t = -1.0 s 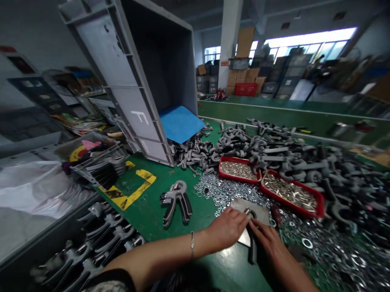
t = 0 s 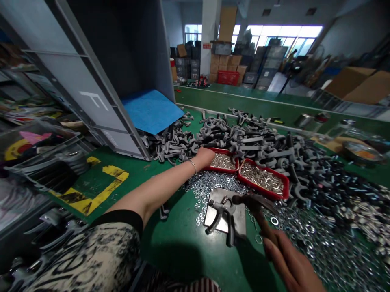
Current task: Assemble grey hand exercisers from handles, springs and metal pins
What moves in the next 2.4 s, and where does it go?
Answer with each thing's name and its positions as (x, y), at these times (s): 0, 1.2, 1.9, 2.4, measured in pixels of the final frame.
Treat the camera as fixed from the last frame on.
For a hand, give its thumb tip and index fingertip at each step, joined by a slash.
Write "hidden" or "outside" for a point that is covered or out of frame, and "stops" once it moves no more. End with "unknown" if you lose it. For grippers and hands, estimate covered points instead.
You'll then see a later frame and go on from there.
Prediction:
hammer with wooden handle: (263, 223) (263, 230) (264, 230) (251, 203)
right hand: (262, 243)/(258, 237) (257, 240)/(254, 248) (260, 239)/(257, 245) (255, 211)/(254, 215)

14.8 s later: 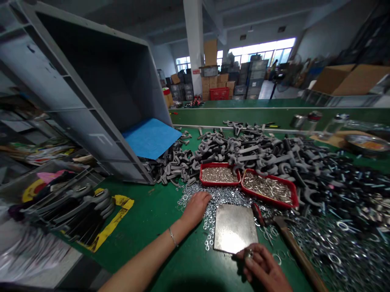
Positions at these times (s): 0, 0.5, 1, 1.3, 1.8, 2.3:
metal spring with black adjuster: (245, 256) (243, 255) (240, 255) (237, 261) (235, 267) (237, 268)
left hand: (206, 200)/(212, 197) (207, 245)/(208, 244) (203, 234)/(204, 231) (206, 235)/(208, 233) (236, 266)/(234, 261) (231, 261)/(234, 257)
right hand: (250, 258)/(248, 256) (250, 247)/(248, 250) (246, 250)/(244, 247) (242, 246)/(241, 256) (238, 248)/(239, 267) (244, 253)/(240, 254)

